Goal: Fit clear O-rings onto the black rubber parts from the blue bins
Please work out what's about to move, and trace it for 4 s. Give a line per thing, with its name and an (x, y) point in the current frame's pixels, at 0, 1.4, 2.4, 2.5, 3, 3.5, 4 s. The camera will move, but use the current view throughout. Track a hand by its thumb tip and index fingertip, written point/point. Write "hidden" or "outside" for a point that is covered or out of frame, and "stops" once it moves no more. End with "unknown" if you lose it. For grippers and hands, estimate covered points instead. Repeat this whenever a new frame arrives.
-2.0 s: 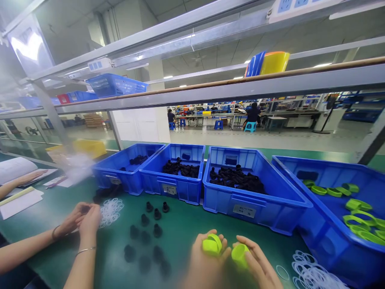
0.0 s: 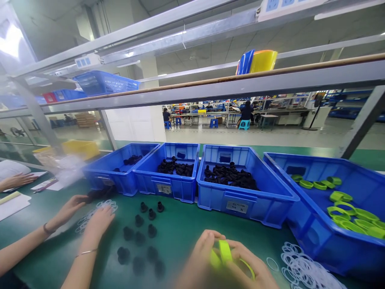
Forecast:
green plastic lid with loop: (221, 254) (222, 268) (225, 253) (226, 254) (223, 248) stops
left hand: (213, 232)/(222, 238) (227, 247)/(229, 242) (232, 260)/(231, 247) (233, 264)/(230, 245) (229, 258)/(224, 242) (231, 261)/(225, 242) (232, 259)/(228, 242)
right hand: (227, 261)/(229, 270) (223, 276)/(215, 255) (229, 267)/(222, 244) (230, 267)/(222, 245) (235, 260)/(227, 239) (234, 261)/(229, 240) (232, 264)/(229, 242)

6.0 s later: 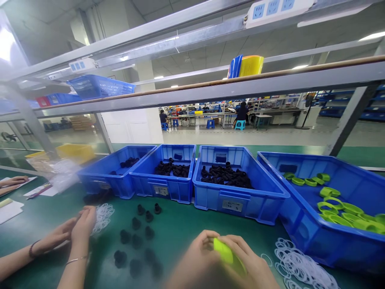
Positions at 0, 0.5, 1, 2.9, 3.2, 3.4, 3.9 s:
green plastic lid with loop: (223, 250) (229, 245) hidden hidden hidden hidden hidden
blue bin of black rubber parts: (233, 184) (233, 184) (233, 184) (233, 184) (233, 184) (232, 181) (235, 175)
left hand: (224, 257)/(221, 238) (227, 255)/(224, 241) (231, 255)/(228, 246) unknown
right hand: (228, 261)/(218, 240) (235, 249)/(227, 231) unknown

